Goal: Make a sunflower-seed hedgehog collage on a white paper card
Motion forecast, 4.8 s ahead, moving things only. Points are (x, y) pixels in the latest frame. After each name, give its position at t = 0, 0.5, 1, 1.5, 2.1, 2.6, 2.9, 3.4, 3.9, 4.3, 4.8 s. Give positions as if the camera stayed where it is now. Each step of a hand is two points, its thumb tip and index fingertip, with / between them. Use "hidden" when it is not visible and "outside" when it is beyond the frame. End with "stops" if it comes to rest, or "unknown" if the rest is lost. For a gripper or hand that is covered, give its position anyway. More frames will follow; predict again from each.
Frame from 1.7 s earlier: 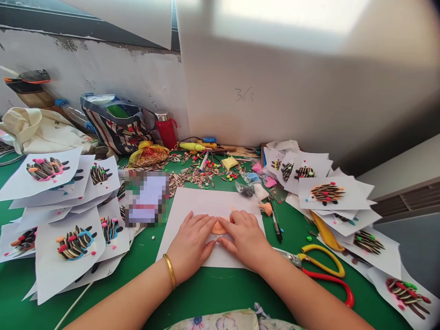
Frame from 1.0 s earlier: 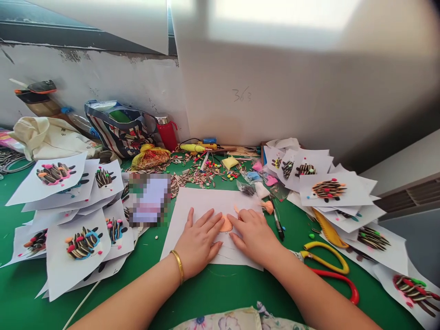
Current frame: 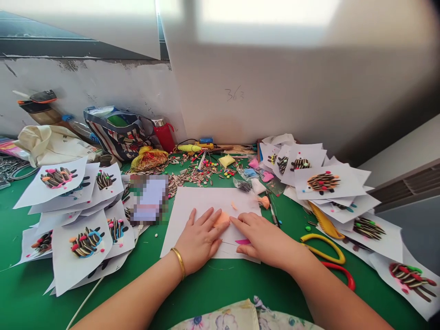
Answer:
left hand: (218, 240)/(230, 223) (215, 235)/(220, 213) (215, 235)/(219, 213) (214, 235)/(218, 213) (214, 237)/(216, 219) stops
right hand: (239, 248)/(229, 221) (236, 253)/(225, 224) (230, 252)/(222, 225) (220, 256)/(212, 228) (224, 247)/(220, 222) (234, 215)/(231, 201) (237, 205)/(234, 205) (232, 223)/(231, 219) (223, 225)/(229, 219) (217, 223)/(224, 217) (219, 239)/(213, 232)

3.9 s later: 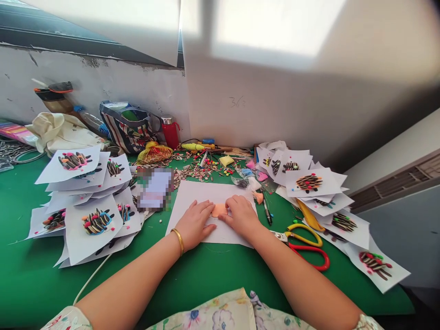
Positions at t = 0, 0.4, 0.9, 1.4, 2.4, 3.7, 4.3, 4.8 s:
left hand: (213, 225)/(216, 207) (213, 225)/(216, 207) (214, 225)/(216, 206) (213, 225)/(216, 206) (212, 226)/(218, 208) (207, 217)/(213, 201) stops
right hand: (221, 215)/(227, 210) (217, 213)/(223, 208) (218, 225)/(213, 220) (219, 224)/(213, 215) (222, 217)/(217, 204) (222, 218)/(216, 206) (222, 218)/(216, 207) (215, 224)/(210, 211)

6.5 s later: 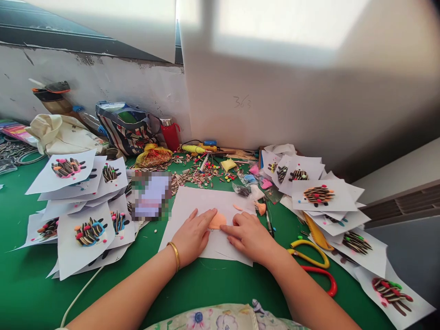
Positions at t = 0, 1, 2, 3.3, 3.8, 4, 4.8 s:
small plastic bag of black clay: (243, 191) (244, 190) (228, 215) (222, 223) (220, 223) stops
left hand: (206, 230)/(219, 211) (213, 234)/(219, 212) (219, 220)/(216, 217) (217, 224)/(220, 221) (214, 223)/(217, 224) (213, 223)/(216, 223) (213, 222)/(216, 219)
right hand: (231, 237)/(221, 228) (247, 197)/(247, 189) (232, 221)/(226, 207) (226, 226)/(217, 210) (224, 225)/(215, 212) stops

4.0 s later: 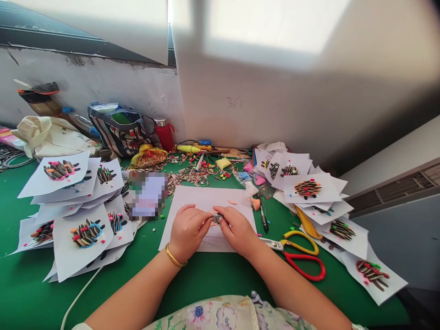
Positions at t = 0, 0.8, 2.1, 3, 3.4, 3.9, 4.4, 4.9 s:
small plastic bag of black clay: (217, 218) (213, 216) (221, 194) stops
small black clay piece: hidden hidden (214, 223) (225, 212) stops
right hand: (222, 219)/(213, 208) (221, 217)/(213, 209) (215, 223)/(209, 221) (228, 213)/(223, 211) (226, 212)/(222, 212) (237, 220)/(230, 210) (243, 226)/(240, 222) (229, 222)/(223, 211)

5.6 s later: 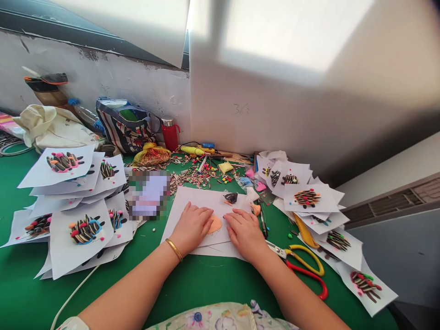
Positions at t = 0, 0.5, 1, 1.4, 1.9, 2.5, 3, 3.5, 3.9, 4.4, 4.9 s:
right hand: (229, 226)/(223, 217) (228, 230)/(223, 219) (231, 221)/(228, 209) (232, 223)/(228, 216) (234, 221)/(232, 216) (230, 223)/(226, 211) (227, 222)/(223, 211) (229, 222)/(222, 214) (232, 220)/(224, 212) (231, 224)/(222, 213) (236, 221)/(226, 207)

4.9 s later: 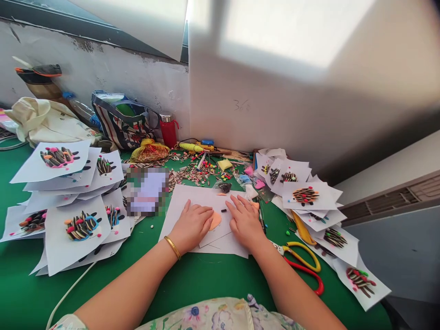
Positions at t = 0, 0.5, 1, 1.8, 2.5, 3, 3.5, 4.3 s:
pink plastic clay knife: hidden hidden hidden (242, 223) (227, 211) (222, 209) (235, 214) hidden
small black clay piece: (224, 211) (223, 214) (222, 213) (222, 212) (222, 212) (222, 212) (222, 212) (222, 224)
right hand: (234, 218)/(225, 204) (231, 221)/(223, 213) (229, 221)/(219, 208) (248, 220)/(248, 221) (229, 211)/(229, 213) (226, 210)/(226, 212) (240, 216)/(239, 219) (225, 224)/(225, 225)

